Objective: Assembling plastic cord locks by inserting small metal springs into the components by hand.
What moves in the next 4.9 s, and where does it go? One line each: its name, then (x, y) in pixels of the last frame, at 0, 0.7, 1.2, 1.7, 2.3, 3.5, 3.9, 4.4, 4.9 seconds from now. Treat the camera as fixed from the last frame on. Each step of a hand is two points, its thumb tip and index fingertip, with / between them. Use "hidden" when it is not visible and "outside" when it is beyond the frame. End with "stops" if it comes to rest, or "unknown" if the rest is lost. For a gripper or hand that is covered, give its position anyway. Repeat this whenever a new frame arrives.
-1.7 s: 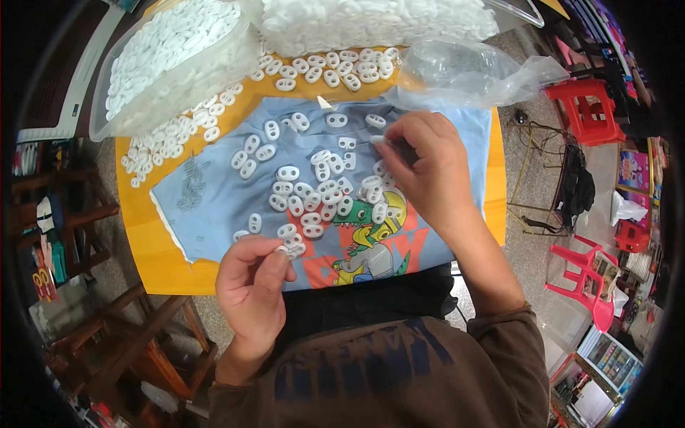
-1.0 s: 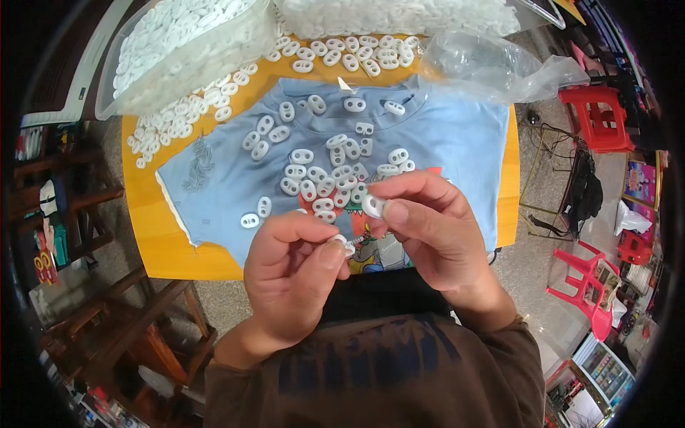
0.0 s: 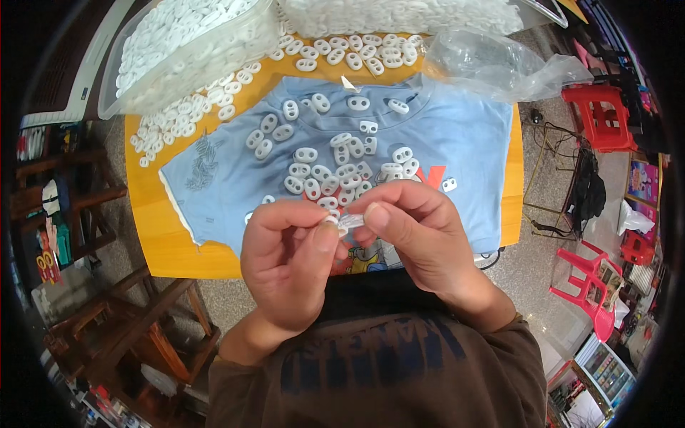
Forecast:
white oval cord lock housing: (352, 220) (353, 220) (360, 220) (356, 229) (347, 235) (358, 236) (362, 240) (370, 257) (363, 266)
white cord lock plunger with spring: (335, 226) (342, 235) (335, 241) (337, 242) (340, 236) (353, 250) (363, 254) (367, 268) hidden
left hand: (328, 231)/(314, 215) (327, 233)/(323, 215) (322, 242)/(316, 226) (331, 242)/(316, 229) (336, 243)/(325, 229) (344, 259)/(338, 217) (354, 268)/(347, 226) (362, 283)/(352, 250) (361, 283)/(349, 258)
right hand: (378, 207)/(356, 204) (372, 206)/(353, 199) (373, 209)/(347, 196) (364, 223)/(344, 210) (356, 238)/(341, 216) (359, 264)/(349, 219) (371, 272)/(346, 229) (376, 277)/(355, 244) (371, 276)/(353, 248)

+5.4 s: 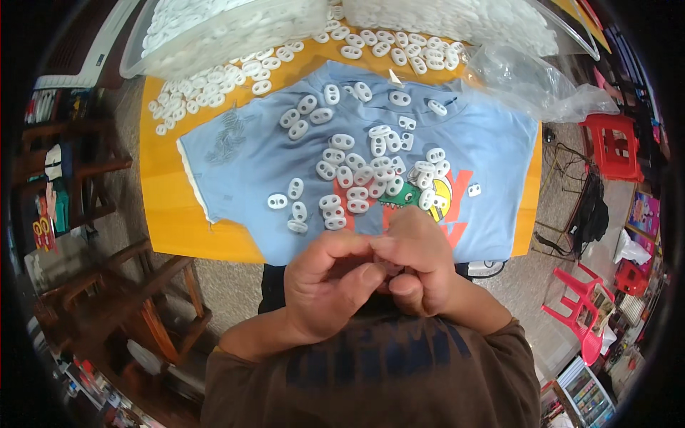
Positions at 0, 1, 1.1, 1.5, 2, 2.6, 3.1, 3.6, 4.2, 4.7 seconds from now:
white square cord lock plunger: (474, 190) (475, 192) (475, 192) (475, 193) (473, 192) (471, 195) (405, 215) (228, 173) (225, 166) (214, 169)
white oval cord lock housing: hidden hidden hidden hidden (369, 192) (391, 212) hidden hidden hidden hidden
left hand: (374, 273)/(369, 246) (161, 274)/(149, 265) (197, 258)/(187, 245) (350, 188)/(364, 163) (355, 199)/(368, 182) (388, 218)/(393, 194) (392, 233)/(396, 203) (234, 185)/(227, 176) (233, 179)/(223, 168) (222, 180)/(212, 171)
right hand: (395, 292)/(377, 251) (450, 187)/(451, 168) (456, 190)/(460, 175) (482, 203)/(489, 191) (477, 207)/(483, 190) (478, 207)/(485, 199) (416, 224)/(426, 202) (288, 149)/(257, 122) (274, 118)/(270, 108) (260, 136)/(264, 126)

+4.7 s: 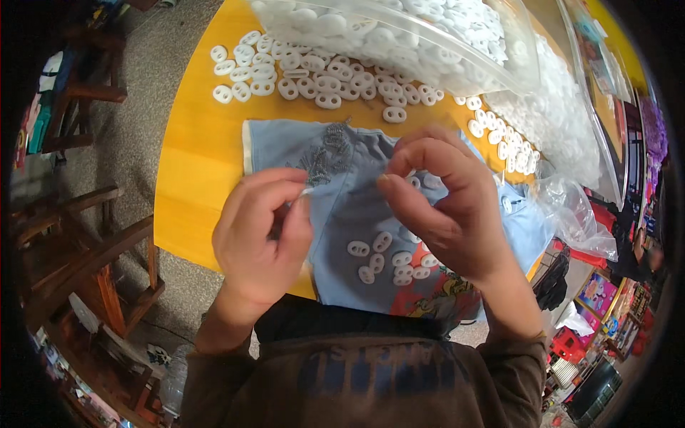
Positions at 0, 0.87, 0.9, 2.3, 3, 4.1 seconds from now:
white square cord lock plunger: (307, 190) hidden hidden (438, 303) (438, 300) (436, 292)
small metal spring: (385, 174) (365, 203) (364, 204) (454, 305) (450, 302) hidden
left hand: (301, 200)/(299, 189) (351, 215)/(359, 202) (350, 215)/(357, 204) (430, 311)/(438, 292) (428, 307)/(438, 290) (424, 301)/(436, 290)
right hand: (389, 183)/(400, 177) (378, 201)/(376, 201) (377, 204)/(375, 203) (471, 307)/(452, 306) (464, 305)/(451, 300) (448, 303)/(447, 301)

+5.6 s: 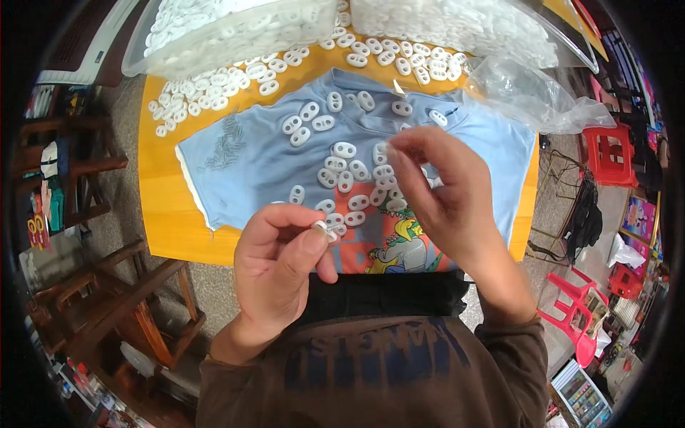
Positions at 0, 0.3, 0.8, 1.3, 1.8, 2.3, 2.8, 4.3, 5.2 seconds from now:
white square cord lock plunger: (324, 230) (357, 241) (380, 248) (380, 247) (378, 241) (383, 243) (389, 246) (403, 273) (375, 282)
white oval cord lock housing: (385, 148) (409, 224) (424, 243) (413, 235) (410, 237) (404, 241) (412, 237) (413, 266) (364, 276)
small metal spring: hidden (369, 237) (390, 247) (391, 244) (390, 241) hidden hidden hidden hidden
left hand: (314, 237)/(313, 216) (345, 242)/(343, 223) (371, 249)/(369, 228) (370, 248)/(369, 231) (371, 245)/(367, 229) (374, 252)/(376, 229) (377, 257)/(375, 210) (398, 286)/(386, 259) (360, 288)/(355, 263)
right hand: (398, 165)/(398, 147) (415, 226)/(399, 203) (422, 247)/(413, 221) (421, 232)/(400, 208) (416, 241)/(396, 219) (400, 249)/(390, 224) (398, 260)/(399, 219) (414, 277)/(397, 248) (407, 283)/(378, 250)

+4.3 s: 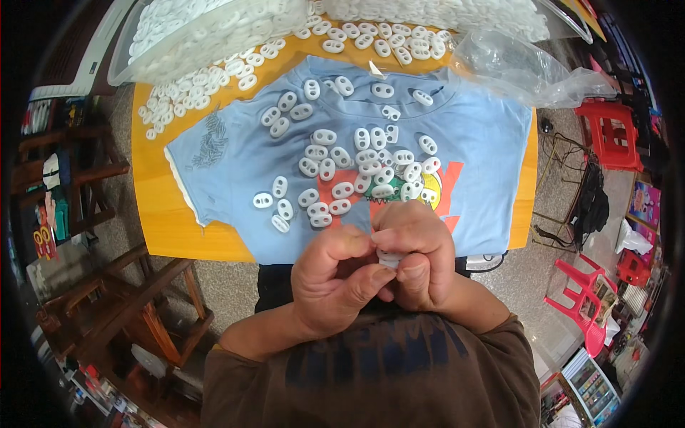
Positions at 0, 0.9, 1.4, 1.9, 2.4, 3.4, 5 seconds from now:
white square cord lock plunger: (389, 263) (359, 274) (198, 270) hidden hidden hidden hidden
white oval cord lock housing: (390, 256) (355, 264) (196, 268) hidden hidden hidden hidden
left hand: (385, 277)/(370, 249) (344, 280)/(336, 254) (196, 273)/(193, 271) (157, 276)/(149, 275) (305, 190)/(315, 167) (312, 155)/(317, 137) (312, 221)/(319, 202)
right hand: (400, 268)/(380, 237) (391, 274)/(358, 240) (447, 197)/(435, 187) (452, 191)/(440, 178) (475, 189)/(470, 181) (453, 178)/(454, 170) (456, 178)/(456, 169)

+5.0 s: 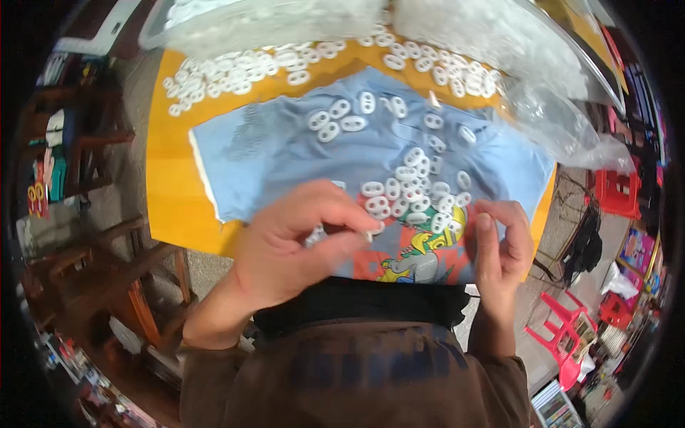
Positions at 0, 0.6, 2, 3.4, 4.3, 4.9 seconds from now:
white square cord lock plunger: (367, 235) (234, 177) (238, 198) hidden (337, 238) (389, 271)
small metal spring: hidden hidden (257, 182) (257, 180) (338, 227) (406, 272)
left hand: (349, 241)/(362, 223) (230, 190)/(225, 173) (235, 201)/(232, 181) (256, 185)/(249, 180) (320, 237)/(322, 227) (379, 281)/(387, 254)
right hand: (482, 215)/(484, 207) (295, 161)/(274, 142) (268, 182)/(273, 155) (270, 189)/(265, 131) (349, 232)/(343, 230) (423, 264)/(411, 259)

